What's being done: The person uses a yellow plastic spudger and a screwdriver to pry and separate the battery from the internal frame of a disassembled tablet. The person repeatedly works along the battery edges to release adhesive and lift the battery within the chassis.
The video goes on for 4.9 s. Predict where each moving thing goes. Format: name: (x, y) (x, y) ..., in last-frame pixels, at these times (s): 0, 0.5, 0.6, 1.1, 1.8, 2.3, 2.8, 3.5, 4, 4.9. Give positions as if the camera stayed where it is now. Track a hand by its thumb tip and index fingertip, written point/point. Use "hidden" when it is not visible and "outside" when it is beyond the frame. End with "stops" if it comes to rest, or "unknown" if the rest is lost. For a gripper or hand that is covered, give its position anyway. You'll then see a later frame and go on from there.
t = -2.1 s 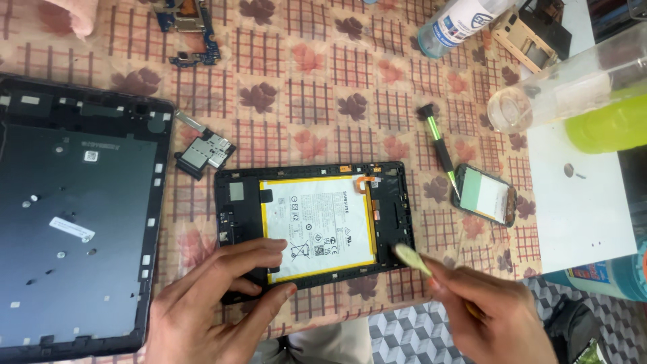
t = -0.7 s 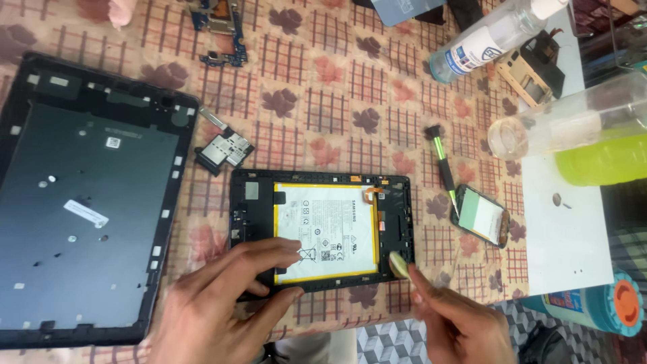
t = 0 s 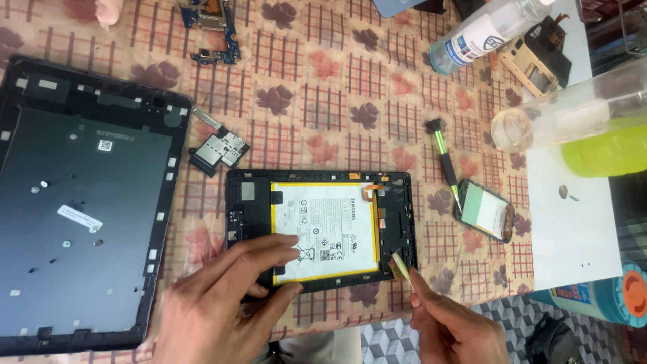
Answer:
yellow and orange toothbrush: (425, 297) (418, 293) (418, 299) (435, 290) (433, 304) (454, 211) stops
right hand: (426, 306)/(415, 268) (418, 299)/(408, 264) (415, 298)/(405, 270) (428, 290)/(428, 257) (432, 312)/(415, 278) (410, 255)/(407, 234) (390, 281)/(398, 263) (456, 241)/(449, 253) (378, 282)/(388, 252) (378, 281)/(395, 267)

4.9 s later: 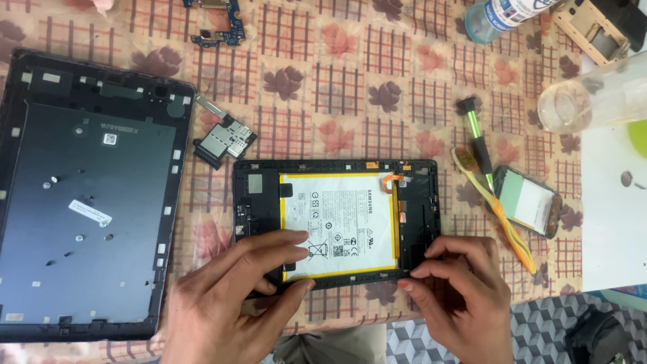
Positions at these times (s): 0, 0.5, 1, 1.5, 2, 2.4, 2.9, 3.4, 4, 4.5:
yellow and orange toothbrush: (495, 206) (495, 206) (495, 206) (495, 206) (495, 206) (495, 206) (495, 206) (495, 206) (519, 255) (448, 282)
left hand: (304, 281)/(295, 251) (302, 282)/(295, 250) (297, 287)/(291, 257) (292, 288)/(289, 259) (300, 282)/(295, 252) (298, 279)/(290, 250) (297, 277)/(285, 251) (299, 276)/(287, 250) (298, 270)/(289, 247) (302, 272)/(294, 245)
right hand: (401, 279)/(420, 266) (427, 267)/(432, 259) (416, 283)/(425, 269) (450, 253)/(448, 250) (410, 291)/(419, 279) (525, 277)/(497, 278) (310, 327)/(310, 319) (509, 282)/(505, 276) (515, 272)/(523, 255) (476, 311)/(467, 285)

